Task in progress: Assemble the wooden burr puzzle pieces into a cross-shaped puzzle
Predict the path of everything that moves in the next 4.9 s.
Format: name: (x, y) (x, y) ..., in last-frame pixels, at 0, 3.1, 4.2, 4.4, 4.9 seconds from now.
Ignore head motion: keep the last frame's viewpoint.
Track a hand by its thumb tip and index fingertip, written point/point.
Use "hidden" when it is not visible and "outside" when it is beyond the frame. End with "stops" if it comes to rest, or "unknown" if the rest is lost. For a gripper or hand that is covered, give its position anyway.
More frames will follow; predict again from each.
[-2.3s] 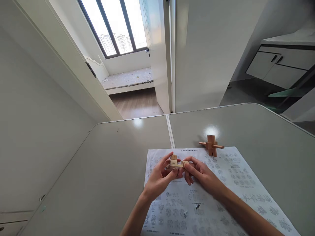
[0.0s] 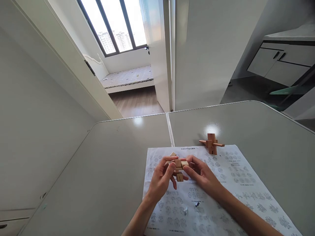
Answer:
light wooden notched puzzle piece: (179, 171) (183, 176) (162, 159) (166, 159) (169, 158)
light wooden notched puzzle piece: (181, 166) (182, 169) (165, 155) (169, 157) (168, 156)
light wooden notched puzzle piece: (173, 156) (173, 156) (173, 156) (178, 162) (181, 165)
left hand: (174, 163)/(178, 161) (175, 163)/(178, 181) (164, 156)/(165, 152) (166, 157)/(171, 155) (177, 164)/(168, 152)
right hand: (184, 166)/(188, 170) (186, 163)/(184, 185) (181, 166)/(186, 175) (180, 169)/(181, 165) (180, 169)/(183, 162)

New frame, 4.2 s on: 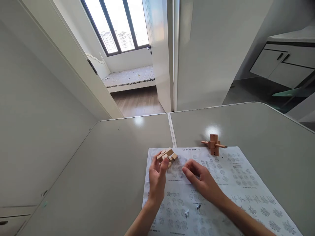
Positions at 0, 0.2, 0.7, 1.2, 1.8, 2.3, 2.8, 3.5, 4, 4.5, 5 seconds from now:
light wooden notched puzzle piece: (164, 159) (168, 159) (171, 159) (173, 159) (177, 162) (180, 165) (181, 167) (180, 165) (182, 168) (180, 166) (179, 165)
light wooden notched puzzle piece: (166, 155) (171, 157) (170, 156) (170, 155) (174, 158) (177, 161) (177, 163) (179, 168) (180, 172) (178, 169) (177, 168)
light wooden notched puzzle piece: (173, 159) (181, 163) (183, 165) (182, 159) (186, 161) (185, 162) (186, 165) (186, 164) (188, 167) (185, 167) (185, 165)
left hand: (166, 156)/(167, 152) (168, 157)/(173, 155) (179, 164)/(169, 152) (180, 165)/(170, 151) (181, 170)/(175, 151) (182, 174)/(180, 154) (184, 176)/(181, 155) (180, 172)/(182, 159) (181, 173)/(184, 164) (183, 172)/(180, 162) (181, 173)/(179, 163)
right hand: (183, 167)/(188, 175) (181, 169)/(183, 165) (182, 170)/(184, 163) (188, 162)/(183, 160) (189, 164)/(184, 157) (187, 167)/(184, 160) (188, 168)/(182, 162) (182, 170)/(186, 159) (184, 171)/(187, 164) (186, 166)/(183, 163) (182, 170)/(185, 165)

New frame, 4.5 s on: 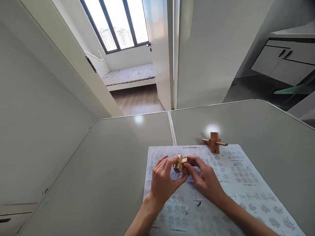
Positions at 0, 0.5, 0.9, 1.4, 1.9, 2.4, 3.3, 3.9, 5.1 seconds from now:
right hand: (186, 164)/(184, 161) (182, 168)/(185, 163) (184, 163)/(186, 165) (184, 165)/(186, 165) (181, 167)/(185, 165) (181, 169)/(187, 168) (185, 163)/(188, 169) (187, 162)/(185, 168) (184, 162)/(186, 167)

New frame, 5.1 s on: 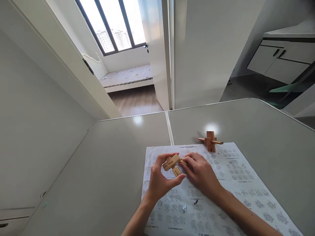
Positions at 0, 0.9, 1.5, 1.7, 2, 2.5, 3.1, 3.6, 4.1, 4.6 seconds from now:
light wooden notched puzzle piece: (174, 168) (182, 173) (183, 175) (183, 176) (182, 176) (183, 177) (182, 177) (182, 178) (183, 179) (173, 164)
light wooden notched puzzle piece: (171, 163) (177, 168) (177, 170) (178, 170) (178, 172) (177, 172) (177, 173) (177, 173) (177, 173) (170, 159)
light wooden notched puzzle piece: (182, 161) (184, 163) (184, 165) (185, 166) (185, 166) (185, 167) (185, 167) (186, 169) (186, 169) (188, 166)
left hand: (183, 174)/(174, 156) (192, 185)/(180, 161) (193, 186)/(181, 163) (193, 188)/(181, 164) (194, 189)/(182, 164) (191, 188)/(182, 165) (193, 189)/(181, 166) (193, 190)/(182, 167) (192, 189)/(182, 167) (182, 171)/(168, 155)
right hand: (181, 162)/(183, 166) (183, 163)/(191, 174) (183, 164)/(192, 175) (183, 164)/(192, 175) (184, 166)/(188, 174) (184, 166)/(191, 178) (184, 167)/(189, 177) (184, 169)/(190, 178) (183, 168)/(187, 177) (181, 164)/(185, 161)

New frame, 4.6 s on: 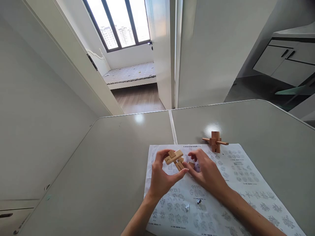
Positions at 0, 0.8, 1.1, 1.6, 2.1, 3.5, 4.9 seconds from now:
light wooden notched puzzle piece: (177, 162) (174, 158) (177, 160) (178, 162) (181, 164) (183, 165) (193, 147)
light wooden notched puzzle piece: (174, 157) (172, 154) (175, 156) (174, 157) (177, 158) (179, 161) (192, 146)
light wooden notched puzzle piece: (192, 165) (187, 151) (187, 155) (183, 159) (186, 162) (184, 163) (194, 145)
left hand: (186, 169)/(172, 152) (183, 164)/(170, 149) (186, 168)/(173, 152) (186, 167)/(174, 152) (186, 168)/(177, 154) (192, 175)/(179, 156) (181, 165)/(180, 151)
right hand: (185, 162)/(188, 160) (190, 155)/(184, 153) (185, 161)/(183, 159) (186, 163)/(180, 152) (190, 160)/(184, 155) (189, 159)/(183, 157) (196, 150)/(193, 159)

